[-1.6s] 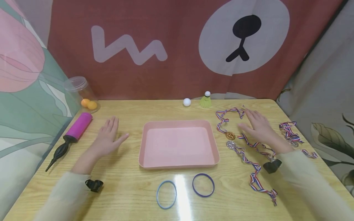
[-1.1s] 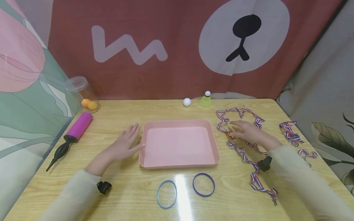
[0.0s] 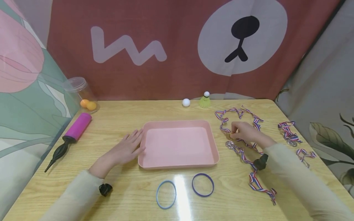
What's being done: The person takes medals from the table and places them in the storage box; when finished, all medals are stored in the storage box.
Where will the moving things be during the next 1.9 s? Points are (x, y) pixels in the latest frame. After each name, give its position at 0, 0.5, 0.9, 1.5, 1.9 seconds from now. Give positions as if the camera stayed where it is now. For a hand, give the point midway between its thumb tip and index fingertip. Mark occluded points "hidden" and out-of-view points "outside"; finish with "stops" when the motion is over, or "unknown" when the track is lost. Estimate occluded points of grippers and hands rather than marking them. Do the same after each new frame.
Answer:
gold medal with striped ribbon: (232, 134) (234, 121) (240, 107) (248, 87) (235, 77)
right hand: (234, 135) (237, 117) (245, 103) (252, 81) (239, 70)

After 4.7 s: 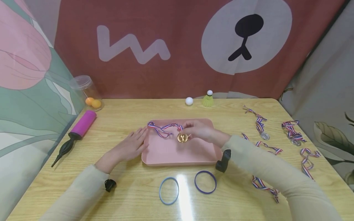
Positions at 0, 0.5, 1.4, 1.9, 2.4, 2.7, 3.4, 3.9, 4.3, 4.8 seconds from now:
gold medal with striped ribbon: (183, 138) (172, 147) (157, 158) (151, 158) stops
right hand: (181, 134) (171, 144) (159, 151) (156, 153) (158, 151) (170, 140) (228, 129) (263, 129) (266, 132) (265, 136)

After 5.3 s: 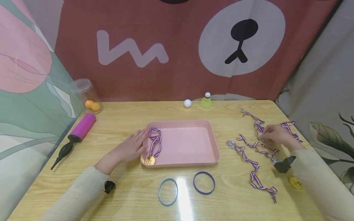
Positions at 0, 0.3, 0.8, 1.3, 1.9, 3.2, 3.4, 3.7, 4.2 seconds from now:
silver medal with striped ribbon: (261, 135) (263, 128) (265, 116) (256, 109) (229, 114) (173, 135) (169, 138) (167, 149) (168, 159)
right hand: (263, 136) (265, 126) (269, 111) (260, 103) (232, 105) (172, 128) (168, 131) (167, 143) (169, 152)

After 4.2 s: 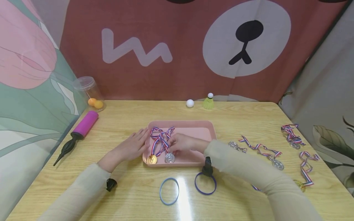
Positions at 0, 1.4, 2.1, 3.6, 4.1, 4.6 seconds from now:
right hand: (171, 152) (169, 151) (203, 130) unknown

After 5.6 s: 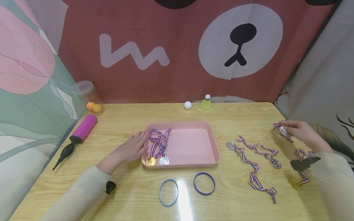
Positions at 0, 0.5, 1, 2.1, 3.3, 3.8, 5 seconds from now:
silver medal with striped ribbon: (284, 131) (282, 121) (286, 104) (242, 96) (178, 122) (182, 144) (177, 161)
right hand: (283, 124) (283, 116) (289, 98) (245, 87) (178, 117) (180, 139) (176, 154)

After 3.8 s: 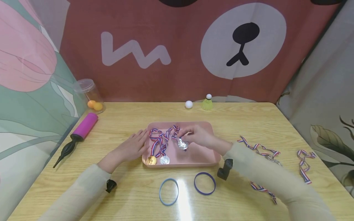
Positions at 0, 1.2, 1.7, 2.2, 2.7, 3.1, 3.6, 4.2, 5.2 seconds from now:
silver medal with striped ribbon: (183, 144) (178, 160) stops
right hand: (181, 139) (177, 154) (177, 154) (188, 139) (223, 133) (235, 141) (236, 148) (235, 148) (239, 141)

